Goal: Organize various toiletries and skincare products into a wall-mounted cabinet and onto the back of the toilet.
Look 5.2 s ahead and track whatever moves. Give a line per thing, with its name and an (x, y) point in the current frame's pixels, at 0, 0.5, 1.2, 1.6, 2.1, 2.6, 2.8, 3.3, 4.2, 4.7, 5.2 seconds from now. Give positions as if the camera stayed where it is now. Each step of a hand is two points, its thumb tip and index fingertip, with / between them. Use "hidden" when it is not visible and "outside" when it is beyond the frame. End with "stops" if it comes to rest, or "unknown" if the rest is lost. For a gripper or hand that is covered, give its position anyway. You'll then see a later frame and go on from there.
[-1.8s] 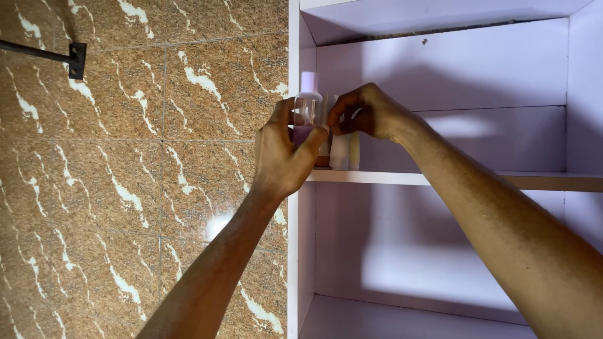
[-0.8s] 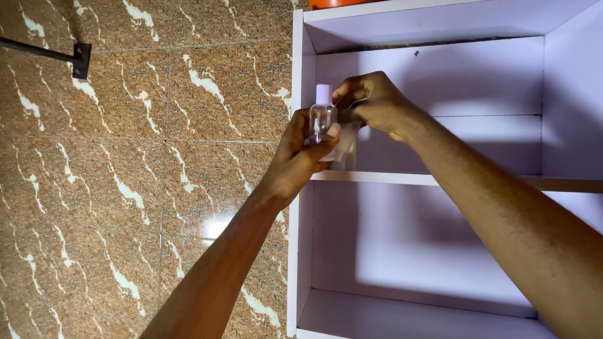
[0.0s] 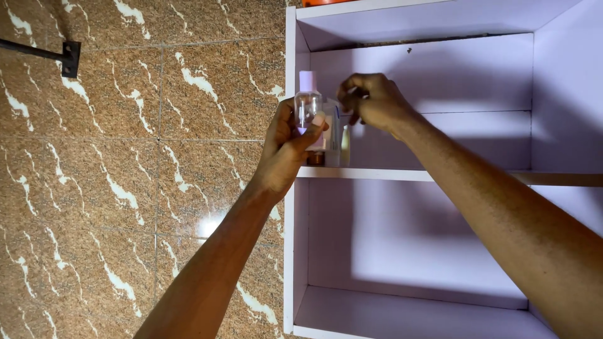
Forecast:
clear bottle with purple cap: (308, 109) (315, 113) (386, 120) (489, 125) outside outside hidden hidden hidden hidden hidden
slim pale yellow tube: (346, 145) (345, 147) (410, 135) (521, 129) outside outside hidden hidden hidden hidden hidden
left hand: (322, 118)/(316, 104) (328, 123)/(319, 105) (403, 137)/(388, 114) (517, 144)/(491, 110) outside unknown
right hand: (342, 101)/(339, 98) (341, 150)/(349, 130) (412, 137)/(407, 120) (499, 143)/(493, 123) outside outside unknown

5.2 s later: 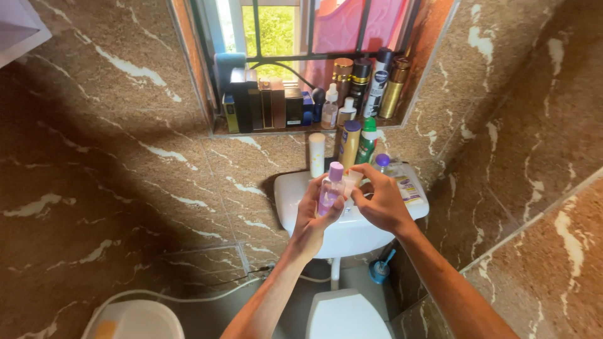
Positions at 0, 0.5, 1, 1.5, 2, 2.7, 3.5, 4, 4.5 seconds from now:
clear bottle with purple cap: (331, 190) (294, 165) (255, 150) (243, 164) (227, 153) (227, 149) (230, 152) (231, 150) (229, 147)
small white tube: hidden (309, 164) (275, 149) (262, 165) (244, 154) (242, 149) (244, 152) (244, 150) (244, 147)
slim pale yellow tube: (351, 183) (321, 153) (291, 135) (270, 124) (237, 90) (224, 90) (226, 100) (231, 104) (229, 108)
left hand: (342, 201)/(335, 174) (300, 171)/(299, 155) (256, 153)/(262, 134) (242, 167)/(250, 153) (227, 156)/(234, 143) (227, 150)/(234, 141) (230, 154)/(236, 143) (233, 152)/(237, 144) (232, 150)/(235, 139)
right hand: (354, 189)/(351, 170) (321, 165)/(318, 143) (290, 136)/(285, 125) (267, 119)/(263, 114) (246, 77)/(241, 80) (228, 86)/(227, 83) (236, 86)/(234, 87) (239, 93)/(237, 92) (236, 93)/(234, 91)

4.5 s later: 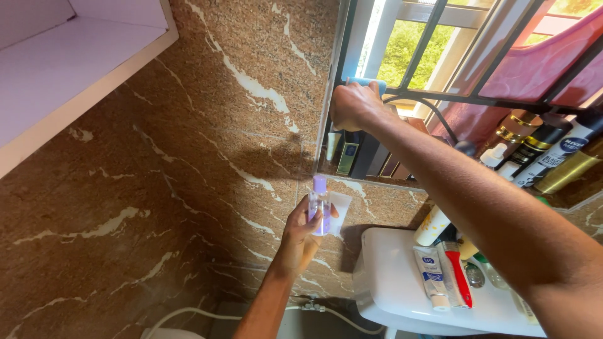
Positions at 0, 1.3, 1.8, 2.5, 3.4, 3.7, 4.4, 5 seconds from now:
clear bottle with purple cap: (318, 206) (324, 210) (305, 210) (298, 211) (300, 212) (302, 215) (322, 199) (328, 191)
small white tube: (338, 212) (354, 216) (342, 165) (330, 144) (326, 158) (328, 161) (328, 164) (329, 160)
left hand: (322, 214)/(328, 195) (327, 219)/(335, 187) (307, 218)/(313, 188) (301, 219)/(305, 192) (303, 218)/(307, 195) (306, 222)/(310, 200) (329, 209)/(328, 187) (332, 198)/(332, 177)
right hand: (339, 125)/(337, 122) (353, 184)/(348, 181) (354, 142)/(349, 144) (351, 120)/(344, 132) (342, 133)/(334, 139) (346, 136)/(336, 140) (343, 144)/(334, 141) (347, 146)/(338, 148)

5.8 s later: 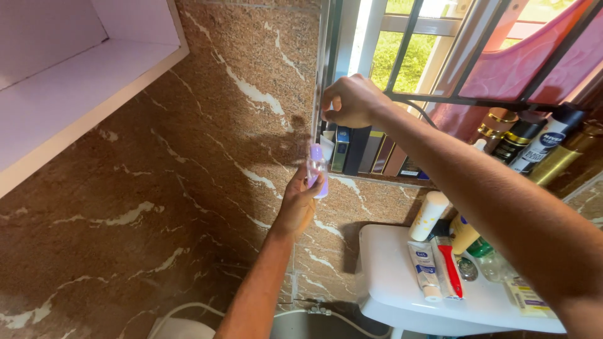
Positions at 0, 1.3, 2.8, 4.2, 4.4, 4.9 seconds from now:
clear bottle with purple cap: (318, 171) (337, 148) (322, 152) (315, 137) stops
left hand: (322, 181)/(319, 167) (316, 182)/(303, 161) (329, 183)/(320, 166) (259, 89)/(231, 37) (184, 38)/outside unknown
right hand: (326, 119)/(323, 112) (342, 135)/(340, 123) (332, 134)/(320, 129) (277, 46)/(278, 0) outside unknown

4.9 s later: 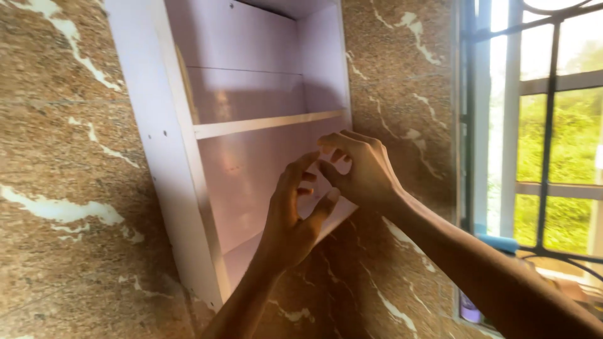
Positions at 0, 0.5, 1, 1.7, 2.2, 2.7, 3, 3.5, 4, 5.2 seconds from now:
white and blue Heel Balm tube: hidden hidden outside outside outside outside outside (0, 63) (12, 59) (157, 61)
beige tube with copper cap: (187, 87) (187, 87) (187, 87) (187, 87) (187, 87) outside hidden hidden hidden (112, 66)
left hand: (334, 195)/(317, 154) (232, 151)/(212, 103) (77, 76)/(36, 26) outside outside outside outside outside outside (109, 44)/(71, 18)
right hand: (322, 166)/(319, 142) (236, 111)/(234, 92) (142, 53)/(143, 39) outside (0, 29)/outside outside outside outside outside (160, 44)/(154, 45)

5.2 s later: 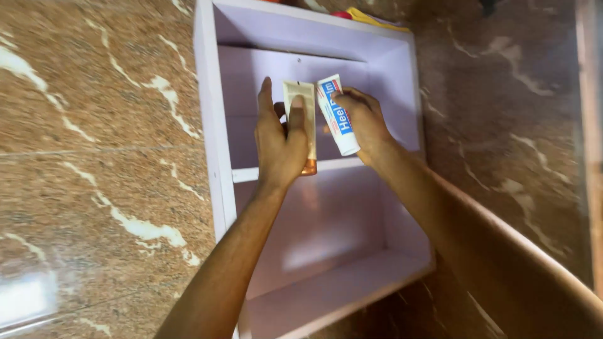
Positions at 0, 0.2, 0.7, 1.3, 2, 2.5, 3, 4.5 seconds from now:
white and blue Heel Balm tube: (338, 115) (377, 122) (507, 145) outside hidden hidden hidden hidden
beige tube with copper cap: (301, 125) (332, 129) (444, 157) outside outside outside outside outside
left hand: (299, 101)/(268, 78) (334, 105)/(301, 81) (440, 131)/(406, 106) outside unknown
right hand: (336, 94)/(328, 94) (376, 99)/(367, 100) (501, 117)/(486, 118) outside unknown

